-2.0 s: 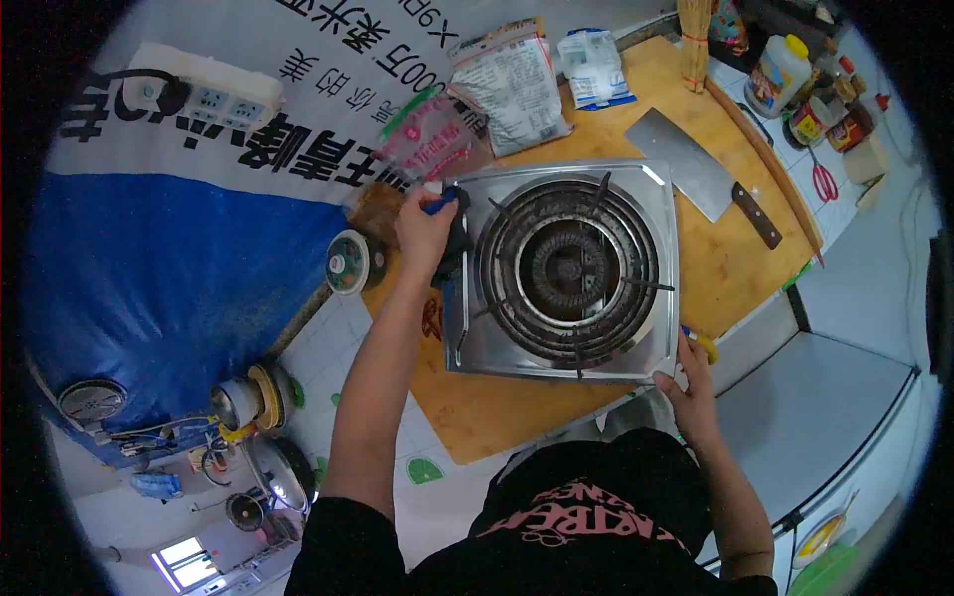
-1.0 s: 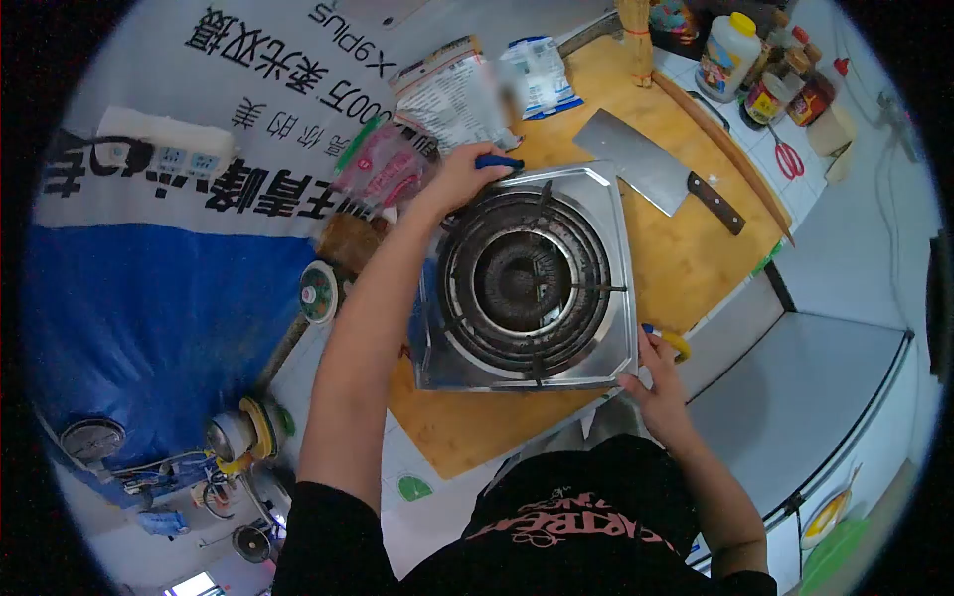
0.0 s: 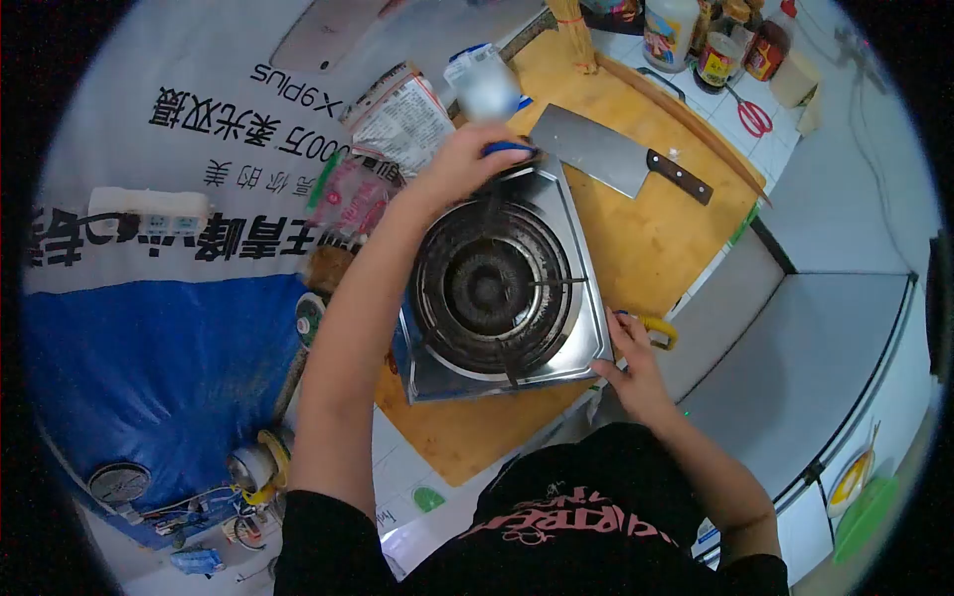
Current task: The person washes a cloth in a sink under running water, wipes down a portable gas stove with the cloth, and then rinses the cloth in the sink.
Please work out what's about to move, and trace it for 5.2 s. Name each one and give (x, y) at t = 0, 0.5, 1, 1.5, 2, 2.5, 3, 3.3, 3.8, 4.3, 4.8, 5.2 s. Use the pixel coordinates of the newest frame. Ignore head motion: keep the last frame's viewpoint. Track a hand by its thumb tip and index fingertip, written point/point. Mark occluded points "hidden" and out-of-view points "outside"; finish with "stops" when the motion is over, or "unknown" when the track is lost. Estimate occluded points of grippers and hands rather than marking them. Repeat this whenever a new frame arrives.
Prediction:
portable steel gas stove: (495, 286) (495, 286) (496, 288) (497, 285) (508, 282) (580, 263) (483, 282) (482, 283) (487, 278) (485, 277) (465, 309) (436, 334)
dark grey and blue cloth: (508, 152) (521, 180) (576, 181) (562, 164) (562, 172) (631, 172) (585, 220) (609, 197) (602, 307) (599, 330) (564, 377) (444, 396)
left hand: (513, 162)/(513, 149) (510, 191)/(518, 187) (588, 191)/(585, 181) (571, 165)/(562, 156) (571, 167)/(564, 157) (598, 315)/(614, 288) (436, 392)/(387, 374) (446, 388)/(395, 356) (457, 391)/(402, 349) (448, 383)/(395, 355) (429, 392)/(385, 372) (427, 419)/(398, 389)
right hand: (594, 365)/(608, 312) (593, 367)/(610, 312) (593, 367)/(607, 308) (594, 356)/(607, 305) (598, 345)/(609, 303) (635, 168)/(629, 151) (583, 230)/(579, 207) (604, 203)/(604, 176) (612, 319)/(598, 296) (592, 353)/(592, 326) (579, 393)/(575, 361) (468, 405)/(440, 384)

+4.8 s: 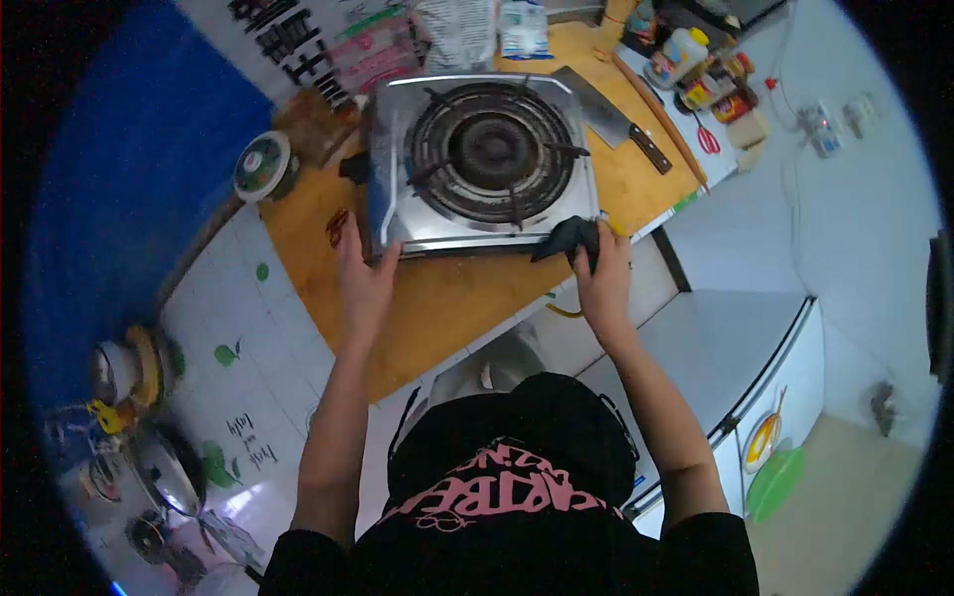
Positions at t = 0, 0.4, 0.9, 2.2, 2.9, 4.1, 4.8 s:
portable steel gas stove: (480, 164) (451, 173) (427, 173) (480, 155) (484, 187) (251, 529) (233, 407)
dark grey and blue cloth: (569, 241) (421, 254) (451, 257) (611, 203) (629, 232) (197, 470) (188, 311)
left hand: (401, 248)/(352, 217) (377, 292)/(360, 242) (358, 325)/(342, 289) (367, 125)/(364, 138) (365, 175)/(356, 201) (292, 586)/(300, 571) (273, 486)/(295, 478)
right hand: (579, 261)/(587, 224) (446, 269)/(427, 233) (482, 262)/(458, 228) (602, 161)/(584, 175) (612, 202)/(600, 201) (185, 495)/(203, 479) (178, 343)/(191, 334)

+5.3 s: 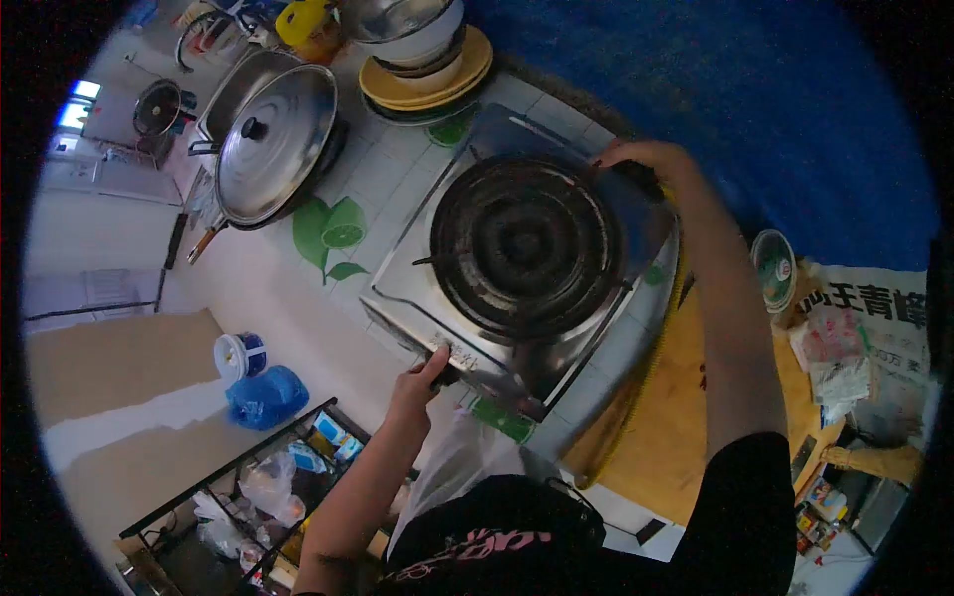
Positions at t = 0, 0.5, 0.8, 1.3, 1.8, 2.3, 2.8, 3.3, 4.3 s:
portable steel gas stove: (514, 261) (488, 281) (485, 281) (490, 284) (505, 297) (496, 297) (475, 312) (472, 315) (468, 303)
dark grey and blue cloth: (638, 177) (620, 351) (526, 385) (449, 351) (569, 390) (535, 429) (428, 422) (388, 365) (373, 312)
left hand: (441, 349)/(451, 365) (371, 369)/(359, 338) (368, 340)/(378, 306) (359, 326)/(385, 303) (361, 345)/(393, 312) (354, 323)/(389, 304) (353, 308)/(385, 312) (347, 313)/(384, 312) (351, 288)/(392, 282)
right hand: (597, 161)/(593, 164) (625, 385)/(648, 363) (507, 403)/(530, 396) (448, 391)/(453, 374) (531, 409)/(546, 407) (493, 412)/(502, 418) (440, 437)/(455, 442) (377, 363)/(394, 371) (348, 307)/(353, 295)

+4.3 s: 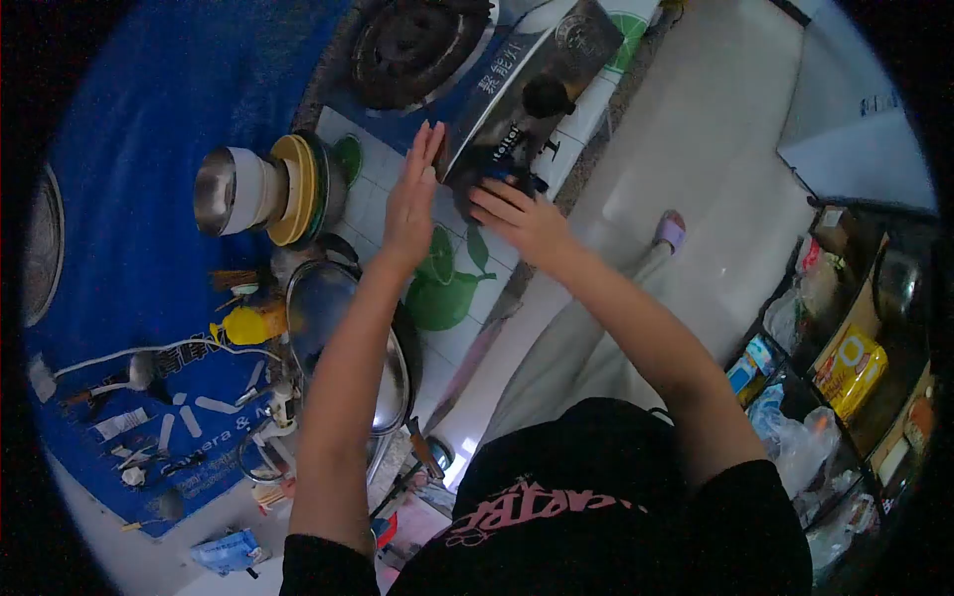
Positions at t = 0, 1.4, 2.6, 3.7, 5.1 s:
dark grey and blue cloth: (504, 186) (531, 183) (543, 162) (550, 103) (561, 87)
left hand: (430, 168)/(428, 128) (455, 175)/(442, 126) unknown
right hand: (506, 229)/(480, 211) (518, 199)/(523, 176) (541, 179)/(547, 153) (497, 137)/(512, 106) (577, 95)/(565, 74)

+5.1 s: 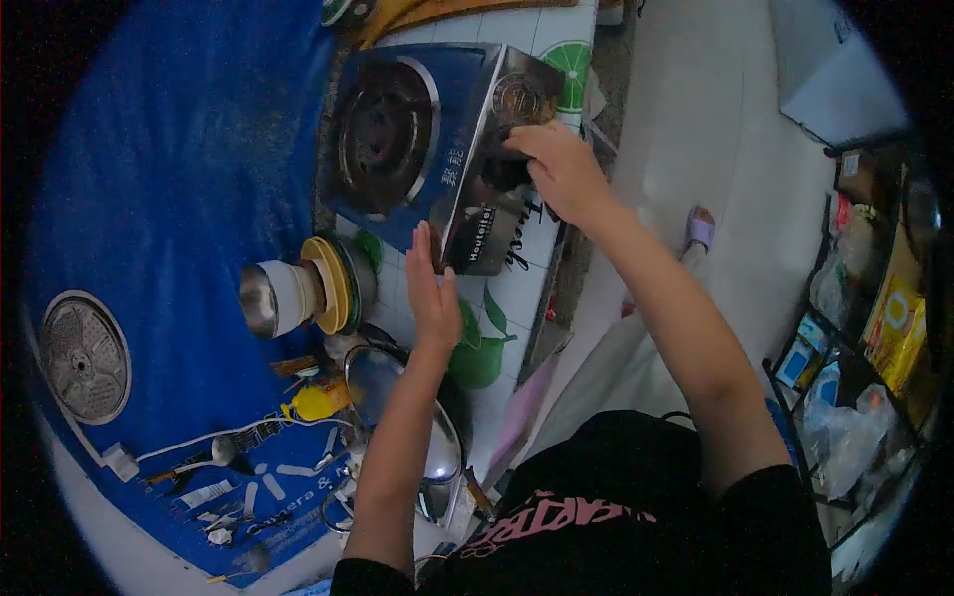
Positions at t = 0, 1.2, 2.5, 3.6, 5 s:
portable steel gas stove: (432, 149) (429, 144) (415, 150) (376, 182) (385, 150)
dark grey and blue cloth: (516, 158) (548, 90) (545, 243) (433, 273) (400, 265)
left hand: (449, 267)/(421, 229) (447, 264)/(419, 228) (444, 273)/(415, 235) (464, 341)/(444, 324) (424, 255)/(398, 249)
right hand: (533, 161)/(516, 143) (544, 45)/(549, 46) (542, 194)/(548, 198) (469, 294)/(453, 289) (431, 68)/(413, 49)

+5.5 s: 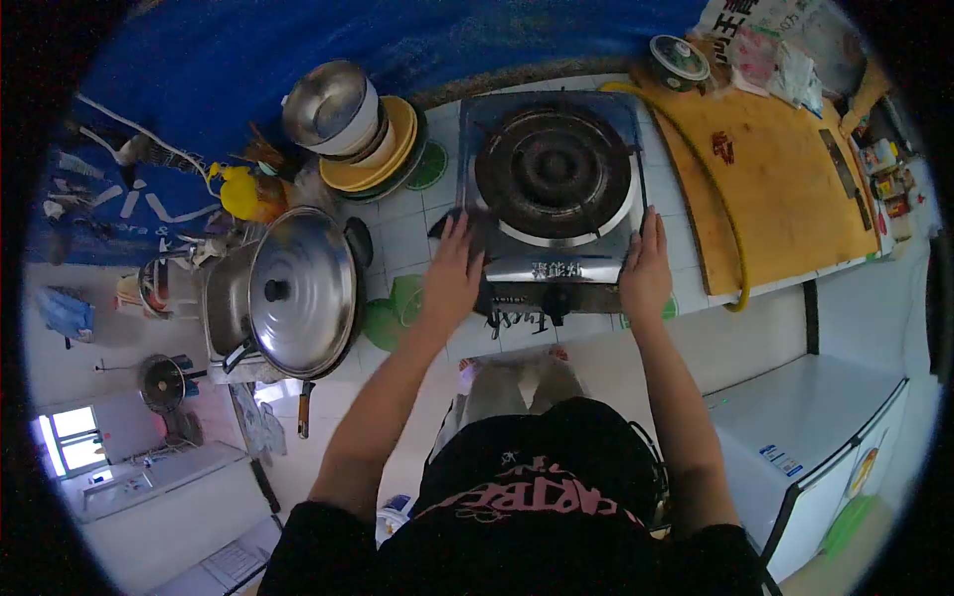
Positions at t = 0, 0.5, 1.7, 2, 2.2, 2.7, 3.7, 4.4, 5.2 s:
dark grey and blue cloth: (459, 235) (591, 275) (652, 256) (631, 350) (575, 378) (259, 475) (193, 351) (201, 323) (219, 332)
chrome faucet handle: hidden hidden hidden hidden hidden (153, 394) (188, 257) (194, 251) (194, 251)
left hand: (480, 255)/(470, 225) (591, 315)/(600, 276) (530, 308)/(521, 258) (526, 309)/(518, 260) (480, 343)/(492, 304) (251, 487)/(250, 466) (190, 355)/(194, 349) (196, 322)/(204, 316) (219, 310)/(228, 310)
right hand: (640, 236)/(654, 208) (641, 249)/(650, 220) (635, 272)/(641, 241) (626, 348)/(628, 325) (535, 380)/(540, 348) (249, 461)/(250, 450) (189, 270)/(194, 257) (209, 282)/(218, 275) (202, 309)/(211, 307)

